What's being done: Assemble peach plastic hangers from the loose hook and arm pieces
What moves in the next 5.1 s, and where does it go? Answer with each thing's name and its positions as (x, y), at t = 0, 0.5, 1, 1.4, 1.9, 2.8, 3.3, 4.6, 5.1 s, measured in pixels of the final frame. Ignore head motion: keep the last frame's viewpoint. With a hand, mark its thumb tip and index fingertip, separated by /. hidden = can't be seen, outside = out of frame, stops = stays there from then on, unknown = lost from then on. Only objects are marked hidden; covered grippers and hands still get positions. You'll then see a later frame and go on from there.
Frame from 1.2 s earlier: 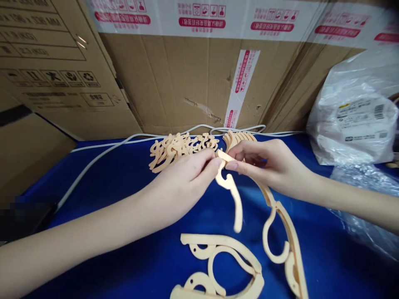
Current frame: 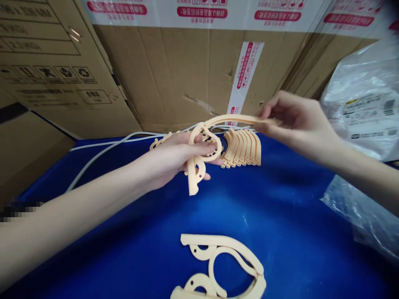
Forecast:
peach folding hanger: (207, 133) (218, 137) (232, 155) (226, 149) (224, 161) (247, 133) (292, 163) (230, 131) (263, 124)
left hand: (224, 151)/(221, 150) (234, 151)/(239, 140) (219, 175)/(228, 164) (239, 154)/(230, 159) (237, 133)/(217, 153) (230, 130)/(228, 149) (218, 135)/(212, 141) (221, 127)/(219, 140) (203, 104)/(199, 127)
right hand: (256, 127)/(263, 123) (241, 139)/(238, 133) (237, 145)/(248, 157) (240, 132)/(240, 123) (225, 134)/(229, 162) (253, 137)/(246, 131) (252, 130)/(258, 144) (239, 136)/(247, 135) (250, 104)/(244, 117)

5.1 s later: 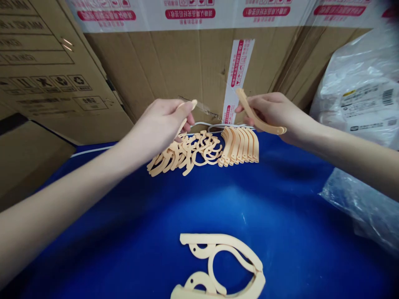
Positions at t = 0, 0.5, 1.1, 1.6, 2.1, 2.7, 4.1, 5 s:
peach folding hanger: (227, 265) (227, 265) (227, 265) (227, 265) (227, 265) (245, 216) (286, 168) (209, 109)
left hand: (195, 104)/(193, 127) (177, 133)/(173, 130) (228, 159)/(228, 150) (223, 163)/(226, 154) (213, 204)/(208, 188) (225, 187)/(219, 182) (166, 125)/(153, 140) (214, 150)/(217, 145)
right hand: (243, 102)/(238, 115) (253, 143)/(251, 143) (245, 147)/(238, 148) (222, 214)/(223, 200) (224, 197)/(227, 197) (235, 187)/(230, 184) (238, 129)/(231, 141) (255, 126)/(253, 113)

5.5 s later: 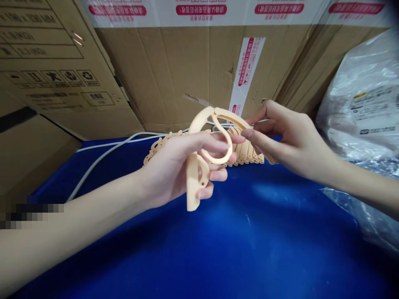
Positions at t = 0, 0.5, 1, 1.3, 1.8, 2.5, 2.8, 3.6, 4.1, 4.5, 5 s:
peach folding hanger: (213, 125) (222, 167) (224, 137) (226, 135) (233, 145) (232, 140) (277, 164) (231, 142) (245, 161) (229, 156) (274, 128)
left hand: (227, 150)/(241, 144) (214, 177)/(216, 169) (238, 153)/(228, 150) (241, 138)/(230, 143) (239, 120)/(224, 148) (226, 148)/(212, 169) (236, 158)/(225, 166) (224, 145)/(231, 154) (233, 148)/(236, 164) (226, 148)/(228, 163) (199, 135)/(193, 149)
right hand: (244, 136)/(249, 134) (251, 128)/(263, 140) (251, 132)/(248, 129) (243, 135)/(238, 128) (226, 154)/(223, 163) (251, 140)/(242, 140) (244, 144)/(253, 158) (255, 138)/(258, 136) (242, 159)/(244, 162) (253, 155)/(240, 153) (260, 113)/(258, 124)

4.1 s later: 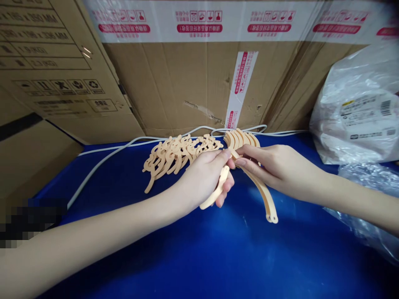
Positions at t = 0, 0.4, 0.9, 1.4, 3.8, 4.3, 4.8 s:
peach folding hanger: (240, 164) (226, 159) (268, 133) (257, 128) hidden hidden hidden
clear empty plastic bag: (371, 218) (371, 218) (371, 218) (371, 218) hidden hidden (379, 187)
left hand: (230, 152)/(233, 167) (223, 152)/(225, 167) (198, 139)/(192, 153) (227, 127)/(226, 130) (221, 220)/(220, 196) stops
right hand: (238, 162)/(241, 165) (249, 158)/(237, 157) (256, 119)/(254, 129) (259, 139)/(256, 136) unknown

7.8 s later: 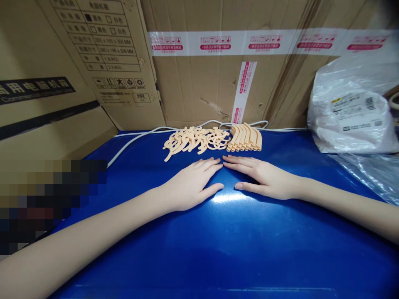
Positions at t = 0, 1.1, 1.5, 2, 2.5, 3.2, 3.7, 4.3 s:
pair of peach hanger arms: hidden (257, 136) (255, 135) (257, 134) (260, 127) (242, 184) stops

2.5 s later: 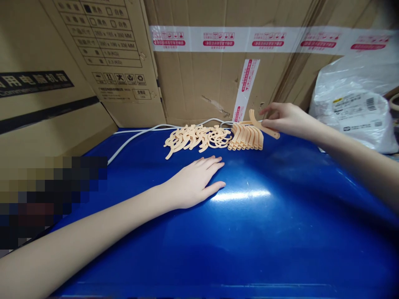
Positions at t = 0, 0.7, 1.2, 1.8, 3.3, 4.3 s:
pair of peach hanger arms: (262, 125) (245, 183) (244, 184) (244, 182) (243, 186) (243, 186)
peach hanger hook: hidden hidden (222, 140) (215, 138) (234, 159) (221, 157)
left hand: (226, 186)/(225, 165) (224, 175)/(229, 172) (225, 178)/(226, 178) (223, 178)/(225, 178) (220, 165)/(232, 146) (215, 154)/(219, 156)
right hand: (263, 123)/(260, 118) (248, 180)/(234, 172) (244, 174)/(239, 171) (214, 139)/(215, 139) (235, 169)/(229, 170) (235, 166)/(218, 147)

